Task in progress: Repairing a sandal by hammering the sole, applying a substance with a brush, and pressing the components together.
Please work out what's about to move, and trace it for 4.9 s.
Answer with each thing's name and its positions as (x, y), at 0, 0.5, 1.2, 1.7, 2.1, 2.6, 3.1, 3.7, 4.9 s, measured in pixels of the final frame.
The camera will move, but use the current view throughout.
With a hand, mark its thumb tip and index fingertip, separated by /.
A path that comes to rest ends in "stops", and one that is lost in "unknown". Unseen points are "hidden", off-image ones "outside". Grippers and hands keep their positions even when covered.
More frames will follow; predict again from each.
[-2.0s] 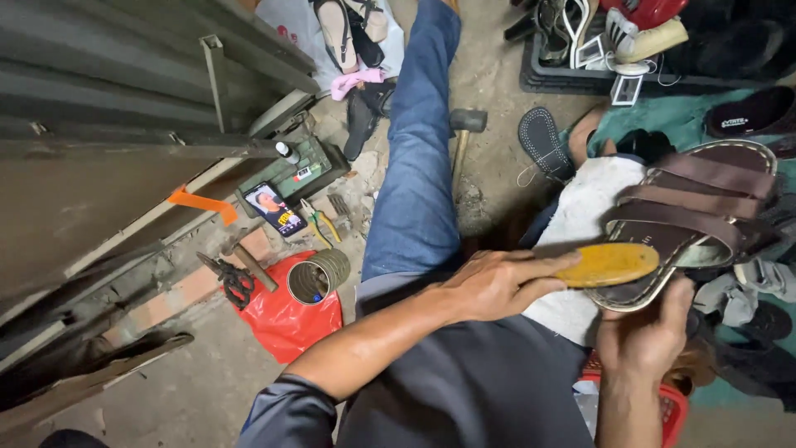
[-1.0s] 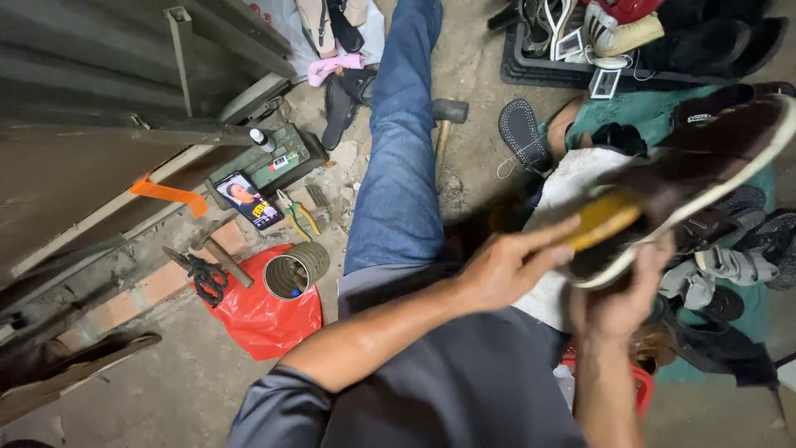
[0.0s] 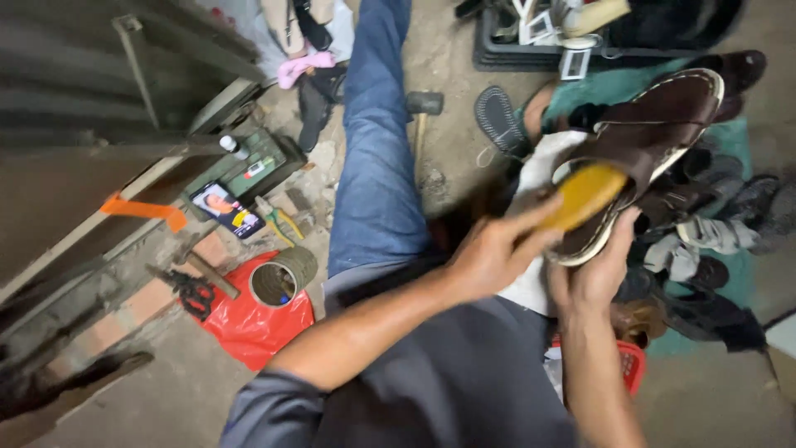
brown leather strap sandal: (637, 159) (585, 172) (581, 174) (601, 178) (583, 176) (561, 185) (586, 224) (603, 233) (609, 194)
yellow wooden shoe brush: (580, 199) (580, 183) (557, 157) (563, 253) (561, 221) (580, 242) (532, 137) (540, 149) (567, 169)
left hand: (555, 235)/(561, 205) (556, 228)/(566, 192) (540, 208)/(542, 180) (531, 269)/(550, 245) (518, 247)/(534, 202) (532, 259)/(552, 248) (513, 188)/(528, 164) (514, 187)/(530, 142) (539, 209)/(548, 163)
right hand: (624, 202)/(592, 183) (597, 221)/(566, 200) (594, 221)/(571, 193) (639, 208)/(586, 191) (596, 253)/(612, 222) (585, 262)/(601, 238) (610, 284)/(625, 251) (639, 300)/(644, 260) (589, 188)/(610, 166)

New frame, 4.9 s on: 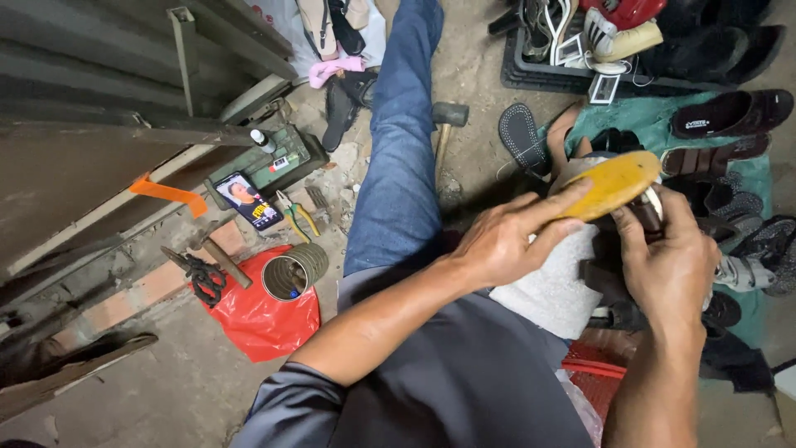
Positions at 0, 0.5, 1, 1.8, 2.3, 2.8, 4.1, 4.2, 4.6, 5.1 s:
brown leather strap sandal: (641, 218) (686, 195) (658, 224) (640, 243) (636, 235) (617, 248) (622, 246) (628, 247) (622, 240) (635, 238)
yellow wooden shoe brush: (602, 189) (737, 243) (671, 253) (586, 172) (613, 195) (582, 217) (581, 214) (573, 213) (556, 213) (607, 238)
left hand: (570, 226)/(583, 182) (652, 295)/(678, 232) (610, 280)/(635, 237) (551, 223)/(572, 197) (573, 221)/(591, 181) (543, 227)/(559, 222) (554, 235)/(579, 216) (545, 236)/(570, 215) (527, 235)/(552, 212) (587, 251)/(604, 234)
right hand: (620, 210)/(643, 189) (736, 226)/(760, 220) (721, 296)/(756, 285) (664, 302)/(681, 272) (665, 295)/(682, 264) (675, 277)/(675, 261) (702, 269)/(719, 240) (718, 271)/(732, 258) (627, 269)/(664, 257) (646, 257)/(667, 244)

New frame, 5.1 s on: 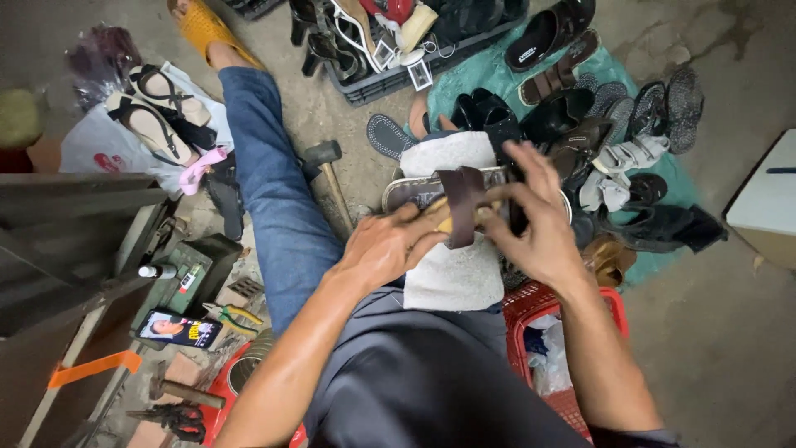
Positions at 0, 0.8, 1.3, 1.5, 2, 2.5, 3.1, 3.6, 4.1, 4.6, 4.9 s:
brown leather strap sandal: (470, 205) (551, 216) (515, 214) (500, 223) (508, 201) (514, 203) (507, 208) (516, 188) (464, 212) (542, 178) (466, 208)
yellow wooden shoe brush: (450, 217) (500, 248) (478, 246) (469, 239) (505, 176) (484, 214) (461, 209) (449, 257) (447, 247) (435, 244) (447, 221)
left hand: (439, 237)/(448, 214) (466, 274)/(486, 242) (450, 284)/(454, 247) (453, 270)/(438, 239) (459, 249)/(459, 231) (452, 263)/(445, 223) (434, 265)/(425, 229) (411, 300)/(411, 262) (421, 286)/(427, 276) (407, 284)/(414, 265) (424, 264)/(429, 245)
right hand: (487, 216)/(496, 198) (616, 271)/(541, 149) (585, 220)/(506, 157) (559, 214)/(487, 165) (559, 222)/(531, 147) (583, 205)/(525, 138) (580, 207)/(522, 141) (594, 180)/(493, 133) (518, 182)/(461, 162) (573, 179)/(534, 125) (528, 188)/(477, 149)

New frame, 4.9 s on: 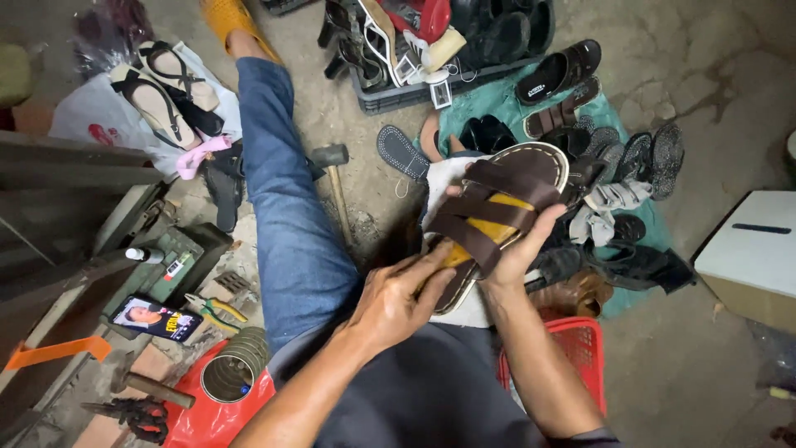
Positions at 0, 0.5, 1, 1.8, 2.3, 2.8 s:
brown leather strap sandal: (495, 221) (534, 195) (531, 195) (502, 202) (496, 268) (497, 260)
yellow wooden shoe brush: (479, 231) (495, 245) (464, 242) (451, 250) (445, 221) (462, 203)
left hand: (453, 270)/(458, 252) (450, 290)/(453, 252) (448, 266)/(445, 229) (432, 273)/(432, 239) (433, 247)/(427, 203) (442, 228)/(445, 198)
right hand: (560, 209)/(512, 167) (611, 199)/(526, 150) (598, 195)/(552, 144) (557, 181)/(507, 144) (529, 179)/(484, 180) (492, 209)/(481, 186)

